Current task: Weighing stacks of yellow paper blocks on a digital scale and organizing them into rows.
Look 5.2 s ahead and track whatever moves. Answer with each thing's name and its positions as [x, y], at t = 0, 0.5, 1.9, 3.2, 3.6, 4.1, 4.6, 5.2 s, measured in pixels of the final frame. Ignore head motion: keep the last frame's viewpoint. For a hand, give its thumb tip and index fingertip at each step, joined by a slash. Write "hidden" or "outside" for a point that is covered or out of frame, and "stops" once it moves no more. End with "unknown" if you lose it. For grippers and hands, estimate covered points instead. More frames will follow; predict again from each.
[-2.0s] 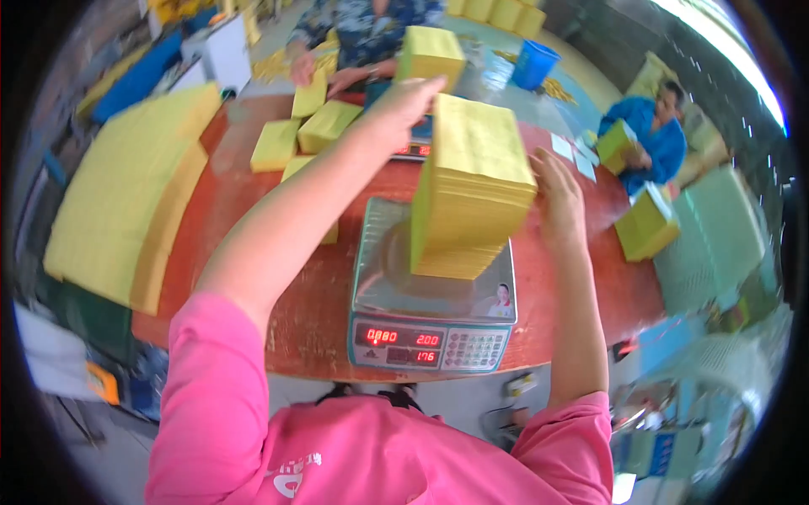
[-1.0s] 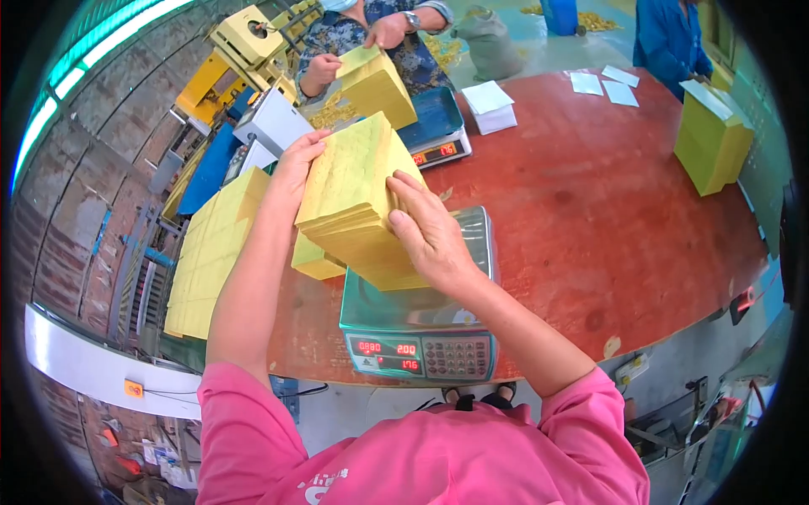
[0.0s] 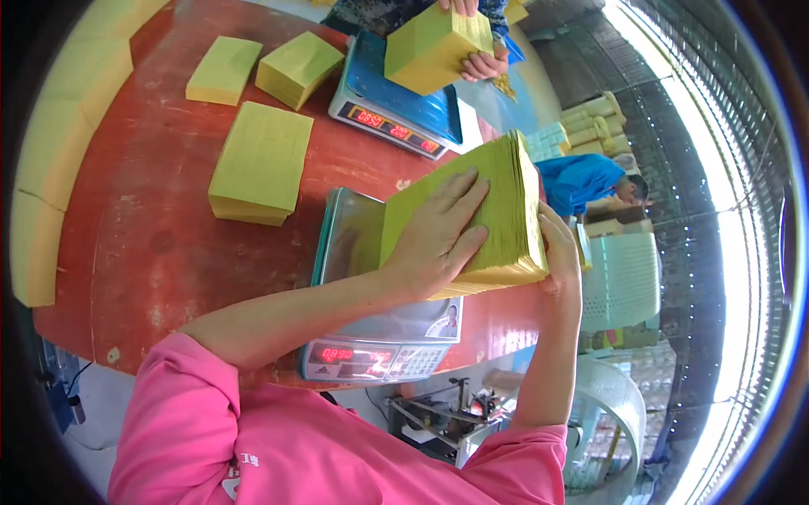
thin bundle of yellow paper: hidden hidden hidden [310, 55] [309, 41] [252, 305] [354, 403] [544, 172]
left hand: [481, 233]/[480, 182] [403, 215]/[405, 170] [193, 272]/[195, 265] [278, 71]/[283, 65] [292, 39]/[288, 41] [180, 329]/[191, 308] [306, 435]/[301, 417] [536, 151]/[517, 167]
right hand: [540, 217]/[526, 197] [566, 220]/[550, 204] [466, 300]/[471, 289] [469, 325]/[477, 317] [468, 327]/[473, 318] [416, 393]/[472, 368] [392, 399]/[384, 389] [571, 175]/[568, 153]

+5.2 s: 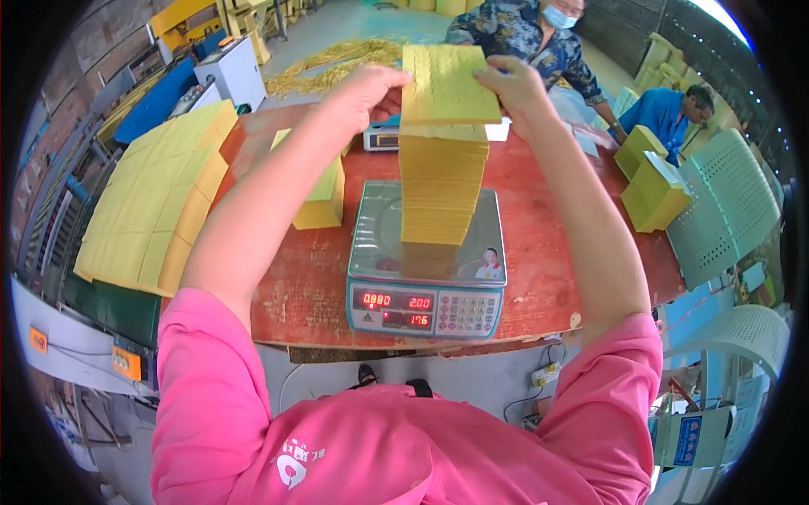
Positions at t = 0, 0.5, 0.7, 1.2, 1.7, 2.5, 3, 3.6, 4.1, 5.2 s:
tall stack of yellow paper: [442, 177] [442, 177] [442, 177] [442, 177] [442, 177] [442, 177] [442, 177] [426, 163] [440, 190] [613, 252]
thin bundle of yellow paper: [449, 85] [444, 105] [446, 109] [447, 107] hidden hidden hidden hidden hidden hidden
left hand: [413, 76]/[409, 93] [412, 94]/[409, 104] [416, 94]/[411, 101] [416, 101]/[408, 114] [265, 280]/[260, 274] unknown
right hand: [473, 71]/[480, 63] [469, 99]/[481, 87] [470, 103]/[484, 90] [474, 100]/[485, 88] [558, 228]/[565, 218] [546, 269]/[549, 257] [547, 262]/[550, 249] [465, 151]/[445, 161] [457, 303]/[441, 302] [637, 273]/[639, 279]

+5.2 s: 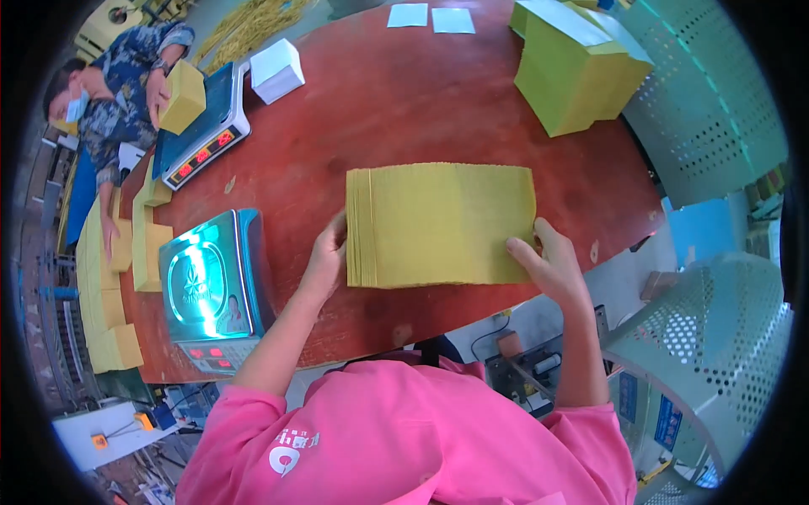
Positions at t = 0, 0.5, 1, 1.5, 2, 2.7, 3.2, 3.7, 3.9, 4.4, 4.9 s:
tall stack of yellow paper: [440, 225] [440, 222] [436, 176] [439, 185] [449, 184] [486, 143] [510, 130] [518, 77] [532, 77] [513, 88] [513, 88]
left hand: [362, 229]/[356, 201] [369, 200]/[387, 207] [381, 242]/[363, 189] [380, 242]/[369, 201] [375, 225]/[382, 171] [462, 146]/[470, 97] [482, 168]/[533, 105] [500, 89]/[536, 40] [523, 96]/[551, 57] [293, 329]/[280, 306] [236, 432]/[229, 426]
right hand: [513, 243]/[531, 243] [521, 220]/[508, 218] [525, 209]/[520, 190] [525, 211]/[520, 197] [526, 171]/[504, 170] [557, 191]/[545, 183] [486, 216]/[498, 214] [501, 148]/[511, 148] [526, 149]/[524, 145] [530, 152]/[517, 164] [217, 368]/[227, 375]

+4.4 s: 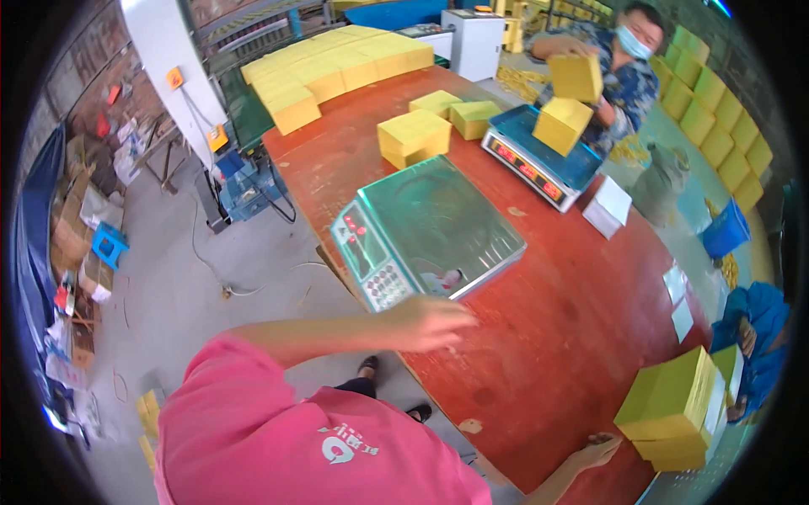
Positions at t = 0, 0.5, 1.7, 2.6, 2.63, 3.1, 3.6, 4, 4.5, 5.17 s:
yellow paper block: [293, 110] [293, 110] [293, 110] [293, 110] [293, 110] [304, 115] [297, 171] [331, 154] [461, 213] [432, 192]
left hand: [453, 339]/[472, 322] [264, 266]/[269, 257] [423, 120]/[428, 134] [285, 91]/[291, 92] [281, 92]/[286, 93] [304, 106]/[308, 95] [282, 162]/[297, 140] [325, 161]/[346, 160] [436, 206]/[457, 228] [221, 136]/[218, 130]
right hand: [620, 438]/[607, 433] [379, 266]/[369, 275] [440, 144]/[464, 158] [341, 152]/[340, 149] [336, 155]/[336, 151] [317, 167]/[315, 162] [274, 192]/[288, 189] [280, 164]/[316, 150] [457, 208]/[480, 199] [292, 128]/[294, 117]

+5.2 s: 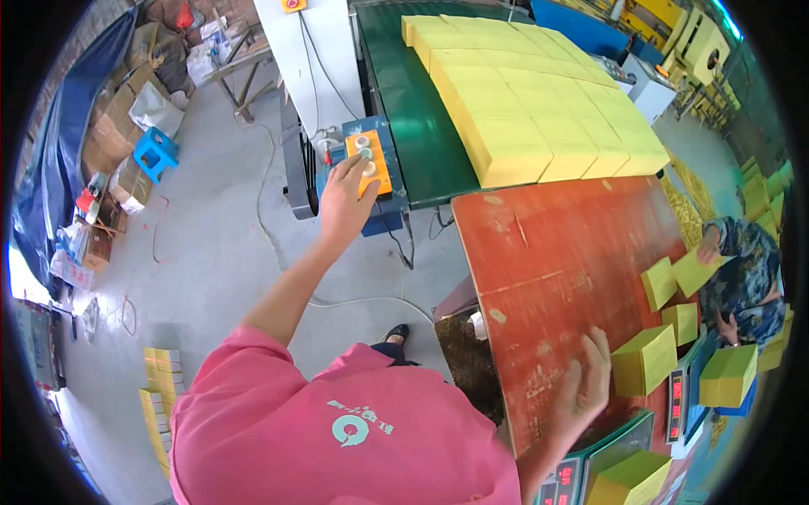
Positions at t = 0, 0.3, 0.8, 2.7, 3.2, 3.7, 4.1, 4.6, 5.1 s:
yellow paper block: [512, 154] [512, 154] [512, 154] [564, 263] [515, 316] [487, 329] [567, 424] [669, 480] [665, 481]
left hand: [375, 187]/[368, 169] [364, 195]/[365, 171] [361, 200]/[362, 180] [550, 295]/[572, 251] [463, 303]/[448, 267] [456, 317]/[468, 310] [557, 405]/[565, 393] [699, 472]/[689, 464] [694, 469]/[685, 458]
right hand: [578, 362]/[587, 339] [505, 287]/[515, 267] [476, 280]/[482, 262] [605, 311]/[616, 298] [543, 336]/[550, 320] [496, 366]/[519, 358] [571, 463]/[572, 441] [659, 504]/[658, 491] [654, 502]/[649, 491]

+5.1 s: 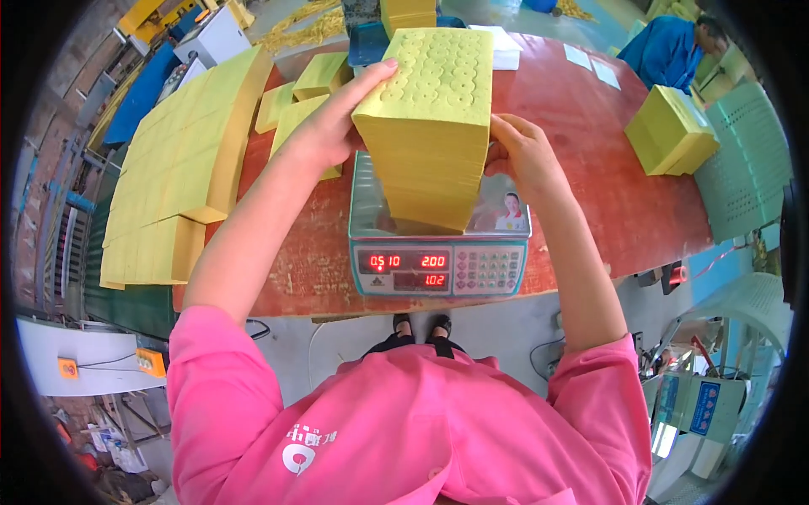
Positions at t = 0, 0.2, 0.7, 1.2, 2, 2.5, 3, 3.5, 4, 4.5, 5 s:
yellow paper block: [430, 208] [430, 208] [430, 208] [439, 199] [442, 182] stops
yellow paper block: [425, 111] [424, 110] [425, 111] [439, 110] stops
left hand: [393, 64]/[409, 77] [393, 64]/[409, 79] [382, 62]/[406, 75] [391, 128]/[417, 121] [274, 194]/[301, 178] [292, 199]/[321, 183] [282, 188]/[298, 181] [305, 164]/[290, 139] [326, 160]/[308, 133] [203, 218]/[198, 209] [206, 208]/[203, 200]
right hand: [488, 115]/[473, 124] [489, 117]/[473, 127] [490, 131]/[479, 129] [500, 124]/[485, 116] [560, 229]/[539, 205] [569, 240]/[543, 218] [556, 244]/[526, 228] [501, 247]/[469, 236] [431, 259]/[405, 256] [377, 270]/[361, 274] [308, 291]/[301, 287]

